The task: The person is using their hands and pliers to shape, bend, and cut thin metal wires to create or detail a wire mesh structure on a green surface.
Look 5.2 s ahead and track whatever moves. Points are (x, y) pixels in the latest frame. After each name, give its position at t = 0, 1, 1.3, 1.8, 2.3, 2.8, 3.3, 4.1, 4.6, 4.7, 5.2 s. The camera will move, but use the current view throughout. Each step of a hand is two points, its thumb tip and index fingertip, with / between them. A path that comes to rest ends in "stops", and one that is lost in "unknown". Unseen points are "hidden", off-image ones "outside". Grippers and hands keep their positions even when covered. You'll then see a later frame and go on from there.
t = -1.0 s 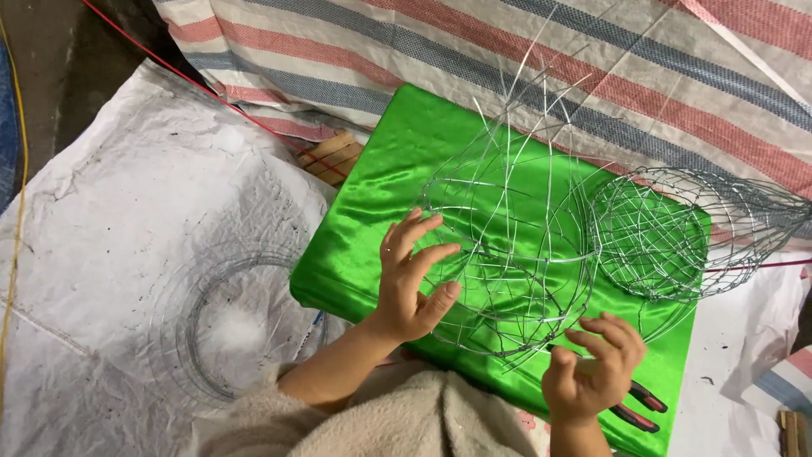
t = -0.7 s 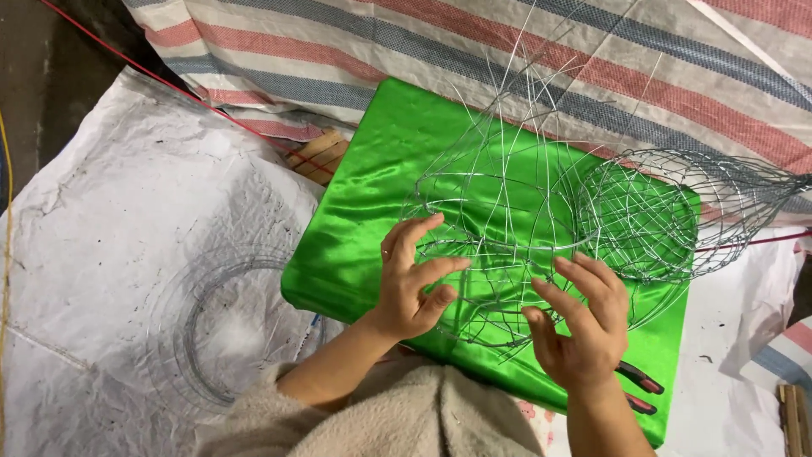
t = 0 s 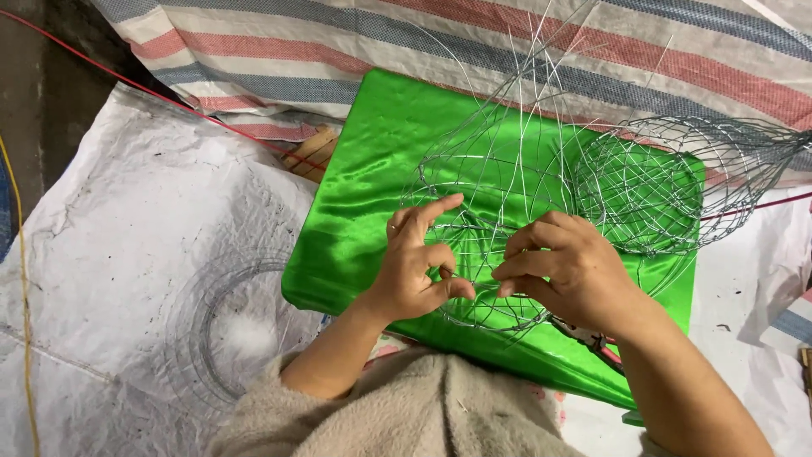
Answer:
unfinished wire mesh frame with loose ends: (492, 231) (496, 228) (496, 222) (509, 221) (503, 225) (501, 226) (497, 226) (500, 224) (507, 225) (508, 225) (516, 224)
left hand: (483, 302)/(442, 279) (477, 292)/(475, 239) (480, 294)/(475, 240) (498, 208)/(523, 196) (503, 212)/(495, 209) (497, 217)/(491, 214) (490, 214)/(484, 215) (494, 233)/(484, 201) (490, 232)/(482, 230) (491, 227)/(482, 233) (496, 228)/(491, 220)
right hand: (491, 288)/(500, 278) (519, 218)/(522, 204) (542, 199)/(549, 167) (549, 207)/(547, 191) (549, 212)/(548, 217) (538, 216)/(534, 214) (535, 215)/(531, 213) (534, 219)/(533, 217) (542, 229)/(539, 220) (542, 231)/(536, 222) (596, 232)/(610, 214)

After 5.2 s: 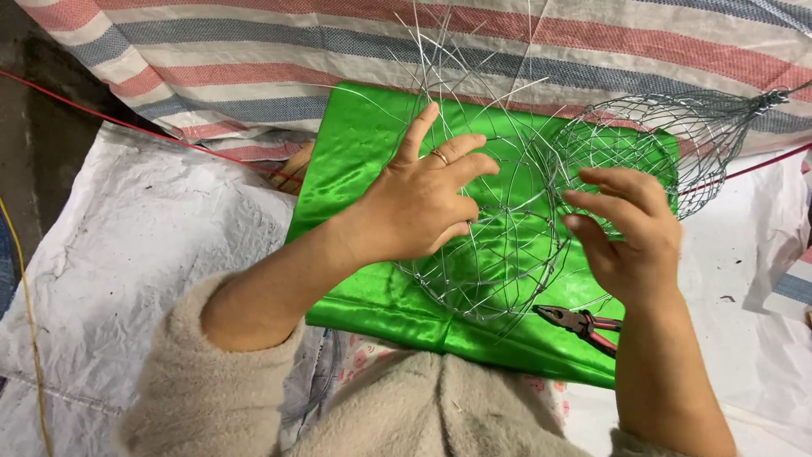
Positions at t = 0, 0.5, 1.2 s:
red and black pliers: (585, 326) (582, 324) (589, 389)
left hand: (464, 224)/(457, 217) (458, 228)/(450, 227) (475, 225)/(489, 217)
right hand: (562, 215)/(571, 196) (568, 342)/(580, 302) (570, 400)/(558, 368)

